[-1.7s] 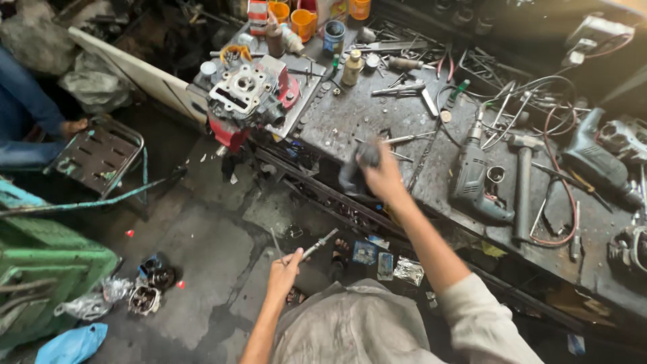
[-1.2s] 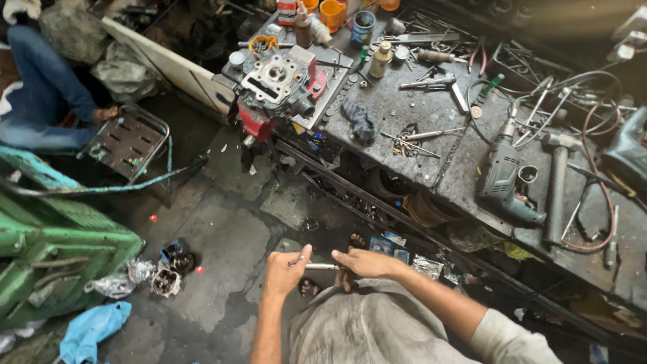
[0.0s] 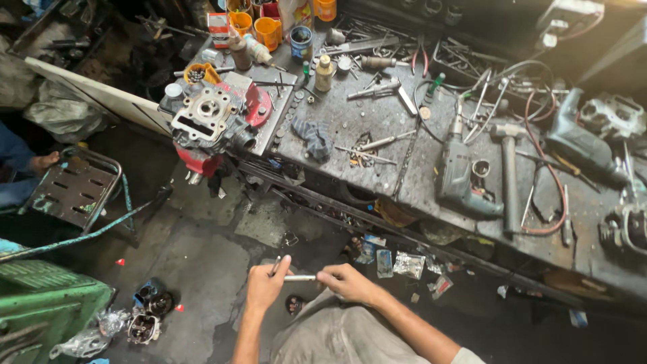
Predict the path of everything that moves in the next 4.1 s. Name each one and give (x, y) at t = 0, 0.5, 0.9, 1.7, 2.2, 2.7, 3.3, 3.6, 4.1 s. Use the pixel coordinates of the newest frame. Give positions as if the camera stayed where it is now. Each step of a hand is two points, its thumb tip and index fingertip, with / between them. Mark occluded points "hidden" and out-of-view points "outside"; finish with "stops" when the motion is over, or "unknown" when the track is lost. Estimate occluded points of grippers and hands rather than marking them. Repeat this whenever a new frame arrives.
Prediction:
thin steel crossbar rod: (275, 267) (312, 205) (321, 196) (310, 160) (330, 146) (349, 143) (305, 118) (315, 133) (339, 146)
steel valve cutter shaft: (299, 277) (335, 217) (345, 206) (333, 173) (348, 163) (356, 160) (394, 101) hidden hidden
left hand: (287, 258)/(288, 270) (324, 196)/(323, 208) (333, 186)/(333, 199) (325, 149)/(325, 162) (341, 140)/(338, 152) (357, 138)/(355, 144) (320, 104)/(336, 120) (332, 125)/(339, 140) (334, 151)/(334, 154)
right hand: (321, 283)/(324, 281) (357, 220)/(351, 224) (365, 212)/(361, 204) (351, 181)/(352, 180) (366, 178)/(367, 180) (362, 164)/(363, 168) (392, 112)/(388, 124) (440, 79)/(431, 78) (377, 157)/(380, 145)

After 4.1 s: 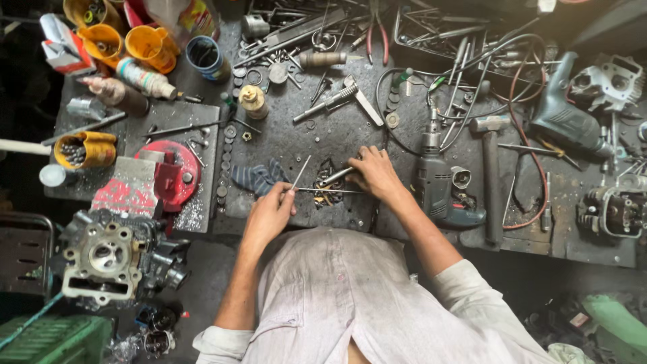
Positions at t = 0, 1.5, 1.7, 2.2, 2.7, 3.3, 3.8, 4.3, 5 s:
thin steel crossbar rod: (296, 180) (252, 232) (245, 244) (281, 250) (252, 241) (252, 269) (261, 274) (253, 282) (175, 318)
steel valve cutter shaft: (339, 175) (257, 205) (271, 223) (297, 228) (290, 262) (294, 273) (302, 276) (293, 282) (210, 319)
small round metal cutter head: hidden (363, 155) (353, 168) (340, 185) (314, 257) (320, 253) (328, 257) (318, 261) (239, 297)
left hand: (292, 192)/(293, 190) (251, 222)/(266, 209) (277, 226)/(275, 215) (301, 234)/(293, 219) (266, 236)/(286, 251) (259, 260)/(283, 262) (267, 262)/(291, 262) (259, 273)/(285, 270) (175, 308)/(210, 301)
right hand: (343, 178)/(345, 163) (355, 162)/(355, 145) (350, 170)/(350, 162) (337, 190)/(336, 182) (323, 259)/(320, 255) (320, 229)/(309, 239) (326, 236)/(311, 250) (317, 240)/(304, 242) (233, 283)/(228, 288)

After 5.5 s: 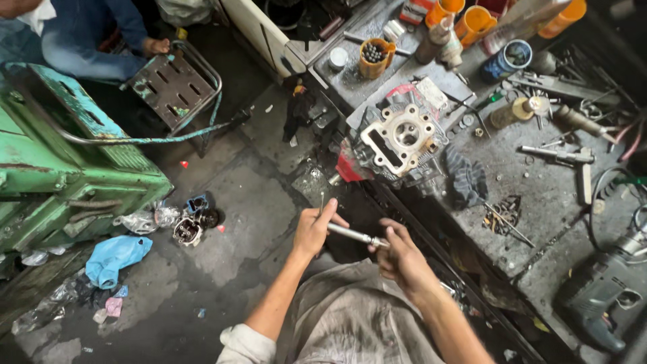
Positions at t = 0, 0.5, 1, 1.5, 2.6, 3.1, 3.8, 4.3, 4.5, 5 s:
thin steel crossbar rod: (321, 207) (342, 217) (370, 227) (383, 228) hidden (456, 198) (424, 222) (467, 171) (458, 162) (401, 200)
steel valve cutter shaft: (350, 234) (388, 238) (421, 247) (428, 253) (469, 176) (461, 164) (414, 151) (432, 138) (433, 138) (416, 138)
small round metal cutter head: (375, 242) (410, 241) (435, 243) hidden hidden hidden hidden hidden hidden hidden
left hand: (332, 202)/(343, 223) (356, 208)/(370, 226) (383, 220)/(391, 233) (390, 224)/(398, 236) (452, 242)/(439, 194) (369, 136)/(358, 112) (379, 146)/(376, 114) (380, 140)/(375, 114) (378, 140)/(378, 134) (388, 208)/(381, 203)
right hand: (388, 229)/(367, 232) (429, 219)/(411, 215) (453, 233)/(444, 209) (440, 250)/(438, 247) (455, 214)/(444, 141) (452, 176)/(445, 152) (437, 201)/(407, 164) (446, 157)/(430, 146) (499, 129)/(496, 101) (442, 161)/(431, 136)

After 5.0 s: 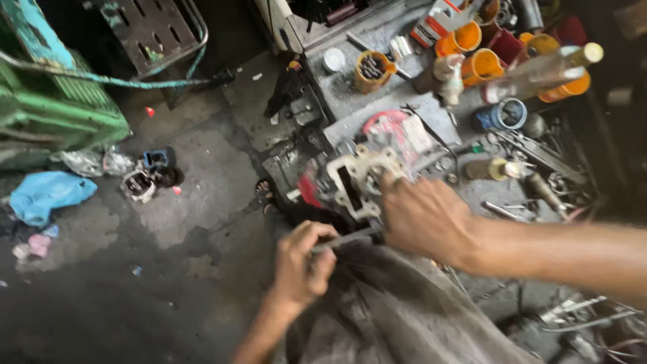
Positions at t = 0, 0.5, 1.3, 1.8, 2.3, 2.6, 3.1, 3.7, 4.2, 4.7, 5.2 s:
thin steel crossbar rod: (354, 238) (468, 228) (362, 258) (434, 277) (383, 255) (370, 278) (440, 270) (351, 244) (387, 234) (422, 224) (407, 314)
steel valve cutter shaft: (385, 182) (401, 214) (392, 203) (406, 222) (382, 193) (398, 210) (413, 227) (385, 196) (422, 247) (391, 206) (414, 220)
left hand: (336, 248)/(332, 236) (488, 203)/(464, 197) (348, 259)/(347, 219) (480, 233)/(453, 222) (359, 275)/(343, 284) (361, 291)/(351, 228) (484, 234)/(455, 214) (326, 258)/(323, 204) (493, 222)/(475, 223) (401, 244)/(374, 247) (362, 265)/(374, 222)
right hand: (404, 213)/(402, 181) (399, 226)/(399, 215) (406, 245)/(406, 200) (412, 237)/(404, 219) (409, 228)/(391, 185) (415, 250)/(411, 199) (420, 244)/(421, 217) (408, 236)/(406, 194) (426, 248)/(431, 233) (452, 227)/(437, 186) (421, 276)/(426, 204)

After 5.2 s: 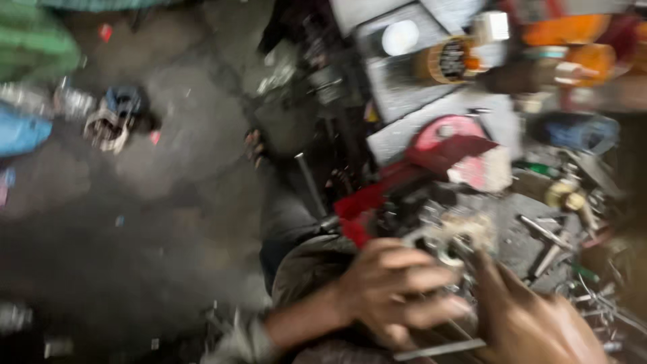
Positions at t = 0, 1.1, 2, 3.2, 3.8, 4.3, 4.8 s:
thin steel crossbar rod: (445, 349) (411, 325) (514, 297) (519, 315) (419, 341) (505, 277) (442, 308)
steel valve cutter shaft: (473, 263) (450, 256) (473, 273) (483, 281) (466, 264) (466, 266) (458, 246)
left hand: (433, 345)/(455, 300) outside/(398, 282) (488, 327)/(451, 315) (532, 338)/(454, 309) (412, 361)/(441, 274) (585, 257)/(561, 211) (413, 323)/(400, 311)
right hand: (471, 322)/(484, 239) (466, 297)/(471, 248) (550, 318)/(568, 271) (590, 318)/(640, 277) (465, 306)/(479, 245) (519, 297)/(480, 262) (486, 279)/(475, 234)

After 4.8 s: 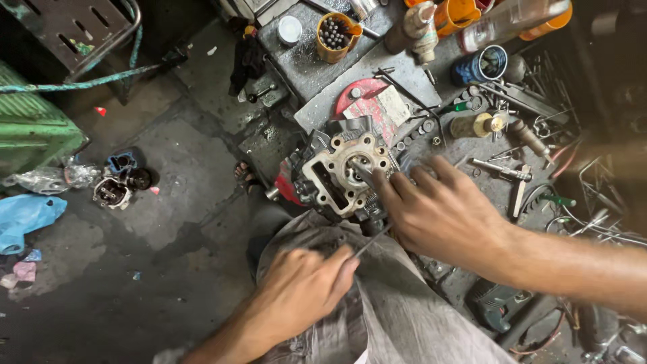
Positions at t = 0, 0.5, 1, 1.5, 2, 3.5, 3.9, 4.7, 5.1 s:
thin steel crossbar rod: (374, 240) (393, 302) (426, 199) (344, 245) hidden (437, 273) (421, 201) (425, 207) (427, 209)
steel valve cutter shaft: (368, 177) (378, 187) (386, 196) (370, 181) (401, 206) (414, 216) (383, 196) (405, 204) (392, 200)
left hand: (354, 262)/(345, 258) (348, 243)/(380, 207) (509, 145)/(464, 128) (323, 256)/(319, 227) (484, 164)/(476, 130) (503, 201)/(482, 192) (393, 244)/(368, 260) (485, 189)/(486, 162) (469, 153)/(406, 163)
right hand: (402, 201)/(377, 162) (428, 239)/(426, 202) (447, 211)/(434, 172) (396, 224)/(388, 168) (399, 227)/(404, 189) (415, 207)/(404, 192) (461, 204)/(456, 156) (402, 209)/(416, 172) (470, 208)/(469, 175)

